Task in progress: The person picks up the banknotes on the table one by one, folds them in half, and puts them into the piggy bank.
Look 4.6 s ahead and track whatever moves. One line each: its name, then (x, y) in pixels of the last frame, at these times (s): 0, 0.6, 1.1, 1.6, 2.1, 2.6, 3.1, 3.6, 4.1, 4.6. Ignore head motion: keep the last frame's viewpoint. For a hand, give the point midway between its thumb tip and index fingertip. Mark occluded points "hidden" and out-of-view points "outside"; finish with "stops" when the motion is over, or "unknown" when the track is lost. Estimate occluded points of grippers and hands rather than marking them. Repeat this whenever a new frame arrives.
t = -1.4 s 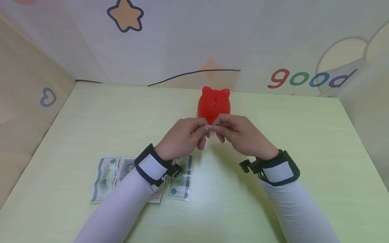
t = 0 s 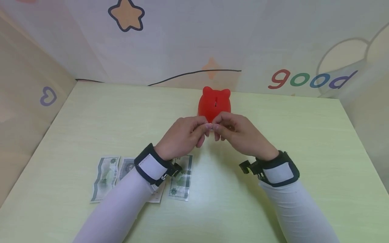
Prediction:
folded pale purple banknote: (211, 127) (217, 115) (225, 103) (222, 101) (223, 97) (219, 97) (219, 100) (217, 102) hidden hidden
left hand: (212, 132) (205, 123) (209, 110) (217, 106) stops
right hand: (214, 129) (222, 118) (227, 104) (222, 97) (215, 97) (218, 95) (220, 97) (219, 100) stops

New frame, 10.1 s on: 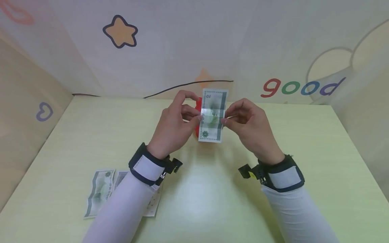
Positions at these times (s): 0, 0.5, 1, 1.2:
green and white banknote: (213, 116) (212, 116) (210, 118) (209, 123)
left hand: (203, 111) (205, 118) stops

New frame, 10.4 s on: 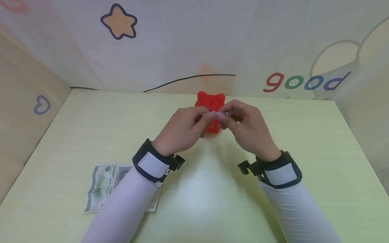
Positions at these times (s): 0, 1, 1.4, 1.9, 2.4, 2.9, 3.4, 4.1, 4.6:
green and white banknote: (215, 114) (215, 117) (217, 116) (214, 118) (214, 120) (213, 119) (213, 116) (227, 104) (225, 108)
left hand: (214, 123) (214, 123) (213, 122) (213, 123) (213, 125) (213, 124) (208, 121) (204, 111) (209, 118)
right hand: (218, 117) (218, 121) (215, 119) (218, 119) (216, 120) (216, 119) (218, 118) (232, 104) (226, 107)

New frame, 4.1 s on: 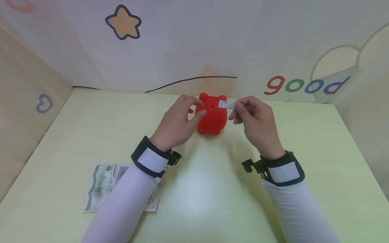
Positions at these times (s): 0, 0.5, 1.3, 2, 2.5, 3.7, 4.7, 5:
green and white banknote: (229, 105) (227, 109) (221, 106) (217, 105) (215, 105) (213, 109) hidden hidden
left hand: (206, 112) (210, 119) stops
right hand: (233, 105) (228, 108) (221, 103) (210, 101) (210, 103) (213, 100) (212, 104) (212, 105)

